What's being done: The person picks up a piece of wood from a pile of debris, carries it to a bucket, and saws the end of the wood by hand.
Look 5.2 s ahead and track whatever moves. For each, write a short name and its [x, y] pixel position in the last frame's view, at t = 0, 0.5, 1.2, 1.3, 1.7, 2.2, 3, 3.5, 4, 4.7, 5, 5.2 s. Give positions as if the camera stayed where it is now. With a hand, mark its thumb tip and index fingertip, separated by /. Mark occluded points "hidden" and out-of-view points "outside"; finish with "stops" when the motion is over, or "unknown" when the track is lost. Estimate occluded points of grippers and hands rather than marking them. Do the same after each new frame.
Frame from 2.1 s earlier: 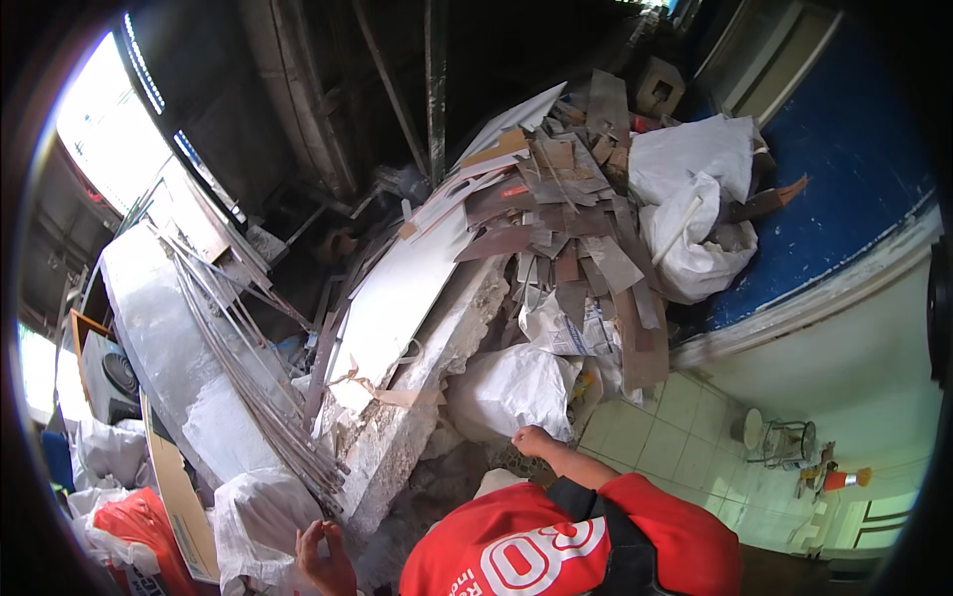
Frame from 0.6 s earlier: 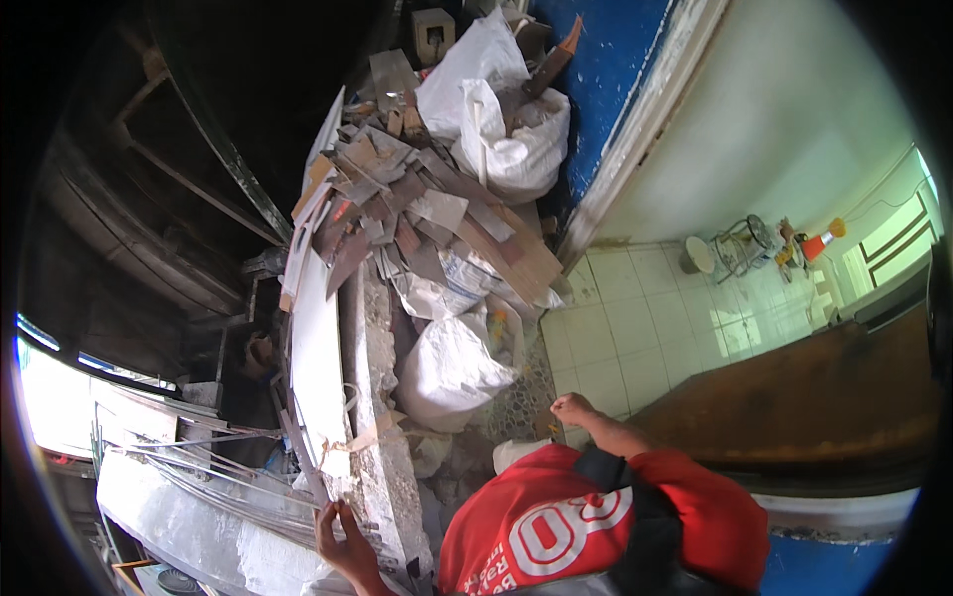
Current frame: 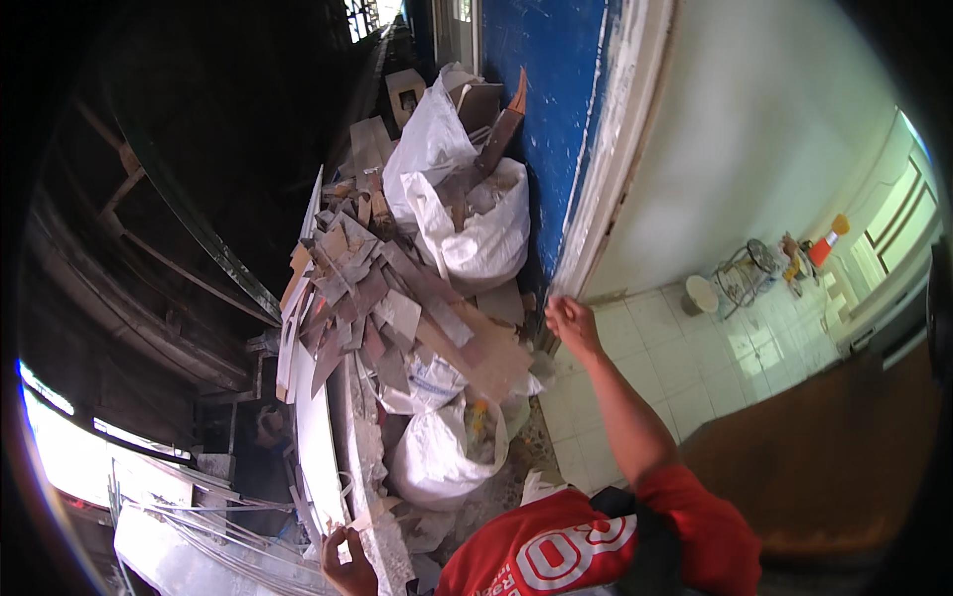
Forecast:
dark brown wooden plank: [496, 146] [496, 146] [488, 127] [488, 120] [494, 72] [518, 119] [496, 270] [451, 313] [446, 370] [428, 391] [457, 340] [499, 295]
splintered orange veneer strip: [518, 94] [518, 94] [511, 66] [510, 55] outside outside [581, 135] [444, 190] [345, 415] [366, 424] [373, 445] [367, 466]
left hand: [350, 531]/[346, 531] [367, 490]/[359, 494] [371, 467]/[363, 470] [371, 459]/[363, 460] [367, 408]/[350, 407] [434, 486]/[408, 499] outside [297, 448]/[263, 427] [351, 397]/[351, 389] [361, 410]/[382, 421] [344, 447]/[356, 449] [331, 478]/[343, 481]
right hand: [551, 301]/[547, 305] [505, 157]/[516, 159] [493, 110]/[496, 109] [493, 101]/[495, 101] [506, 31]/[506, 34] [570, 15]/[518, 26] [539, 179]/[517, 196] [454, 242]/[438, 276] [374, 385]/[396, 382] [398, 383]/[401, 377] [476, 251]/[458, 285] [539, 211]/[524, 236]

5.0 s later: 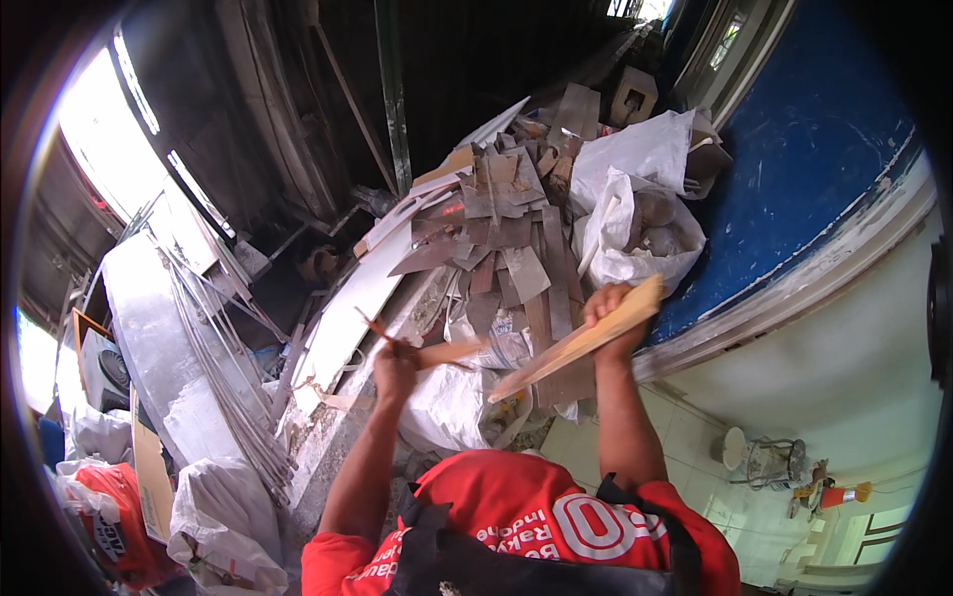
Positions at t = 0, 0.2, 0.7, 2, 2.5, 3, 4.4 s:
dark brown wooden plank: [581, 343] [639, 337] [581, 328] [529, 369] [516, 364] [512, 388] [496, 406]
splintered orange veneer strip: [421, 355] [397, 366] [429, 316] stops
left hand: [402, 340]/[410, 350] [365, 353]/[372, 363] [522, 369]/[492, 320] [498, 399]/[484, 359] [501, 405]/[488, 365] [490, 404]/[485, 412] [477, 425]/[472, 429]
right hand: [652, 289]/[617, 302] [717, 302]/[692, 310] [671, 299]/[637, 281] [589, 337]/[574, 346] [599, 344]/[588, 335] [564, 353]/[567, 337] [561, 358]/[550, 358]

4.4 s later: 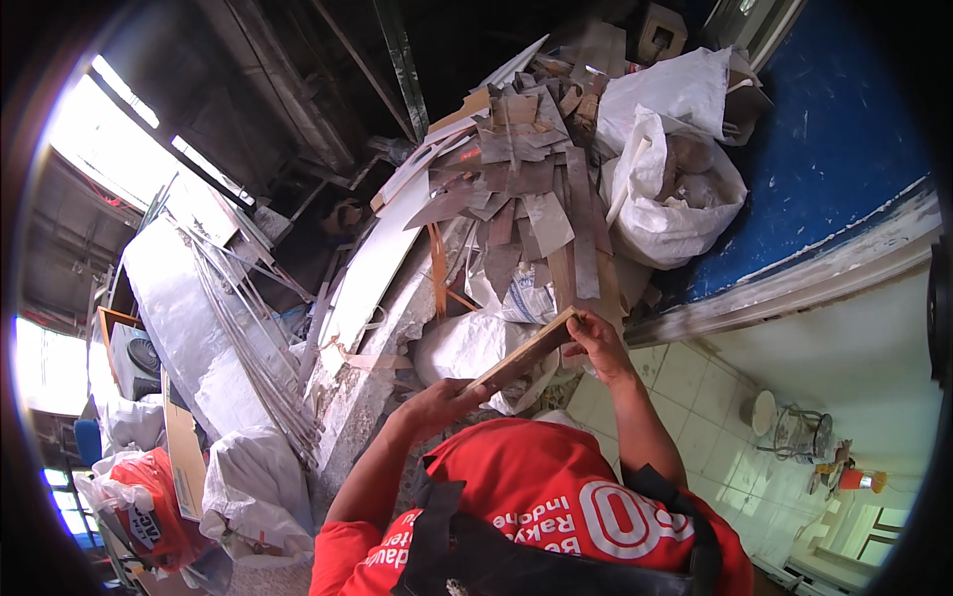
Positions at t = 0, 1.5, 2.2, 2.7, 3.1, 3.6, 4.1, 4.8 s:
dark brown wooden plank: [503, 371] [457, 398] [453, 392] [453, 385] [438, 371] [450, 375] [483, 337] [501, 333]
left hand: [484, 393]/[481, 394] [468, 390]/[448, 388] [481, 415]/[461, 376] [478, 406]/[456, 367] [460, 390]/[448, 350] [475, 395]/[465, 356] [496, 380]/[505, 327] [507, 395]/[509, 393]
right hand: [574, 318]/[563, 316] [528, 394]/[521, 349] [528, 395]/[527, 353] [531, 385]/[529, 333] [531, 379]/[537, 334] [522, 401]/[520, 354] [542, 394]/[552, 354] [513, 436]/[554, 402]

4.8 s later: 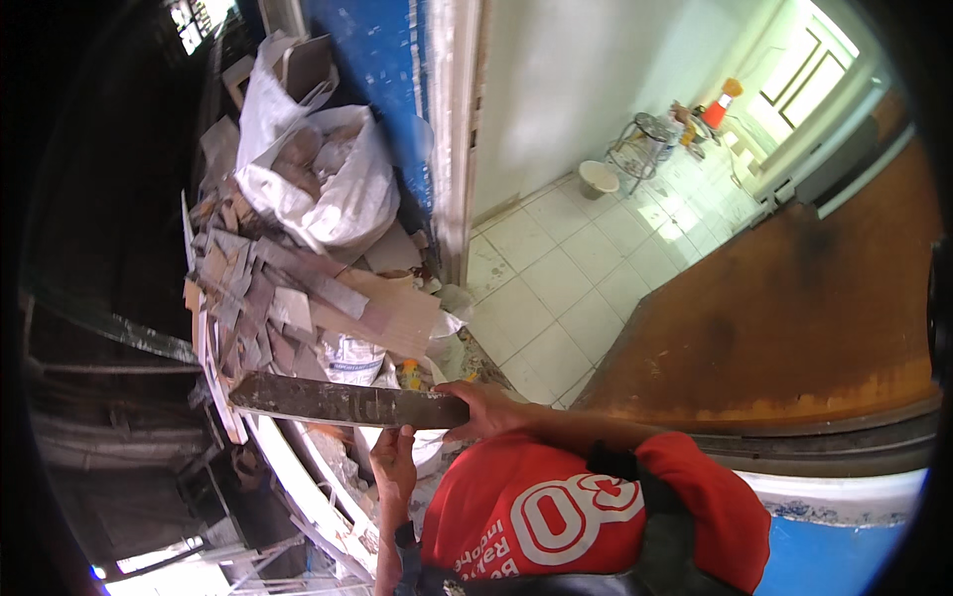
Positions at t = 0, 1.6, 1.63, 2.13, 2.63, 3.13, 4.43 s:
dark brown wooden plank: [350, 404] [648, 155] [649, 158] [672, 152] [705, 162] [754, 189] [823, 325]
left hand: [406, 427]/[409, 423] [648, 170]/[661, 167] [652, 169]/[664, 166] [674, 155]/[668, 150] [708, 158]/[698, 158] [756, 187]/[746, 184] [824, 321]/[821, 320]
right hand: [450, 439]/[438, 387] [678, 185]/[694, 183] [684, 189]/[699, 191] [715, 219]/[715, 234] [702, 248]/[700, 257] [735, 232]/[728, 240] [784, 341]/[777, 345]

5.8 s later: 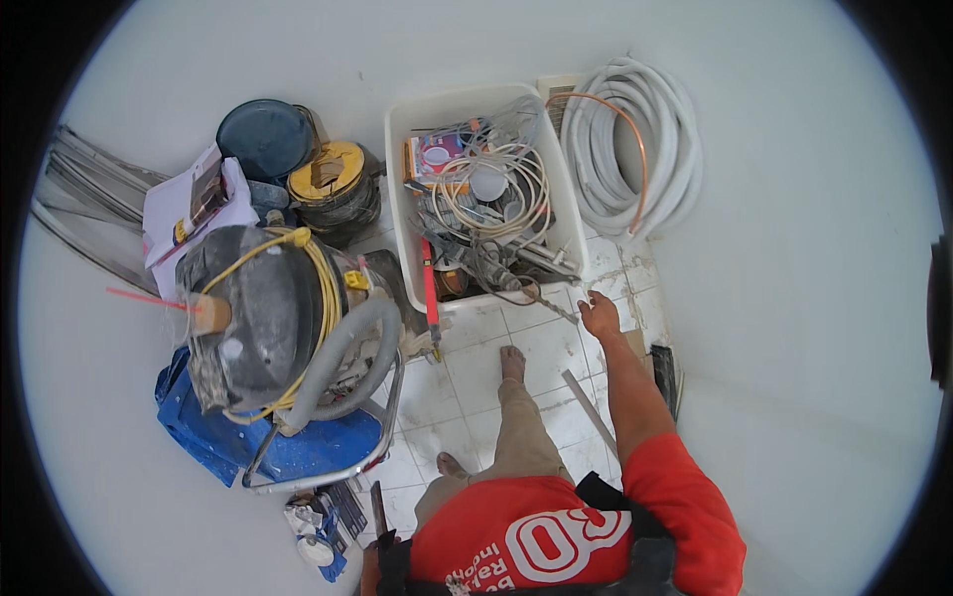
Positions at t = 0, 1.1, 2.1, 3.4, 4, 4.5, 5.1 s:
dark brown wooden plank: [380, 517] [404, 492] [407, 487] [453, 495] [473, 547] outside outside
hand saw: hidden hidden [529, 267] [524, 260] [489, 464] outside outside
gray power drill with long bit: [499, 277] [452, 271] [457, 274] [457, 274] [457, 274] hidden hidden
left hand: [394, 539]/[384, 541] [420, 511]/[409, 523] [427, 506]/[411, 514] [476, 504]/[450, 510] [450, 553]/[473, 548] outside outside
right hand: [579, 305]/[589, 296] [435, 366]/[447, 368] [540, 297]/[543, 274] [544, 242]/[544, 238] [488, 512]/[498, 460] outside outside

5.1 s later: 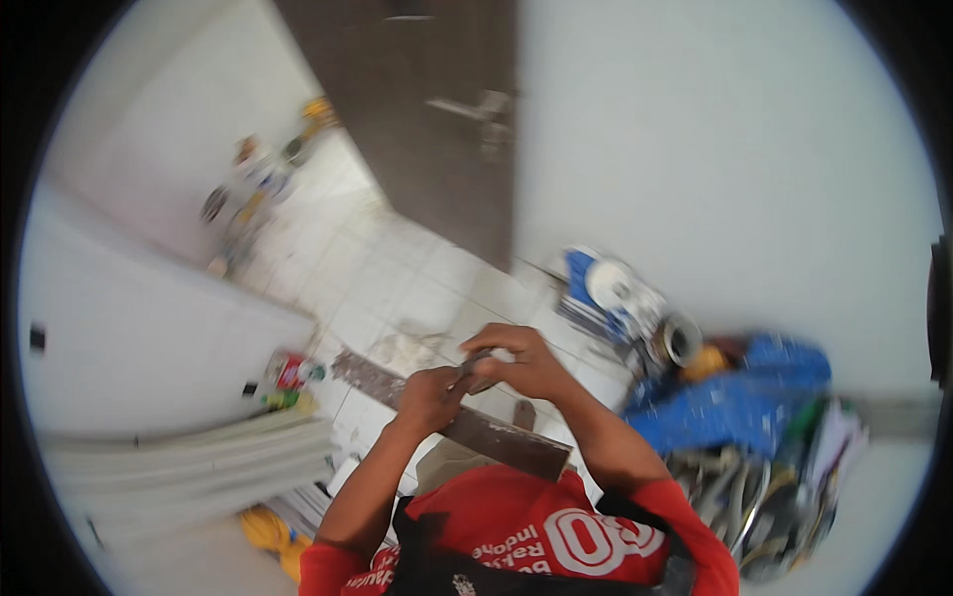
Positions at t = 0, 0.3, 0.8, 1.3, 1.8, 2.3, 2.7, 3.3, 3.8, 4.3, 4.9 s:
dark brown wooden plank: [454, 422] [379, 340] [286, 217] [233, 184] [216, 212] [219, 212] [210, 207] [210, 224] [220, 229] [218, 222] [226, 205]
hand saw: [471, 367] [372, 288] [309, 203] [257, 198] [264, 156] [252, 157] [240, 149] [225, 166] [225, 175] stops
left hand: [472, 380]/[461, 384] [367, 297]/[364, 319] [267, 193]/[274, 209] [215, 180]/[225, 188] [202, 214]/[220, 219] [204, 214]/[216, 217] [201, 209]/[211, 214] [206, 216]/[203, 234] [215, 224]/[218, 234] [218, 216]/[216, 223] [229, 196]/[229, 198]
right hand: [477, 366]/[468, 351] [450, 292]/[454, 267] [384, 210]/[382, 205] [305, 171]/[305, 171] [278, 147]/[284, 145] [261, 144]/[267, 145] [244, 137]/[245, 139] [221, 155]/[229, 156] [217, 162]/[225, 162] [221, 163]/[230, 162] [217, 170]/[224, 165]

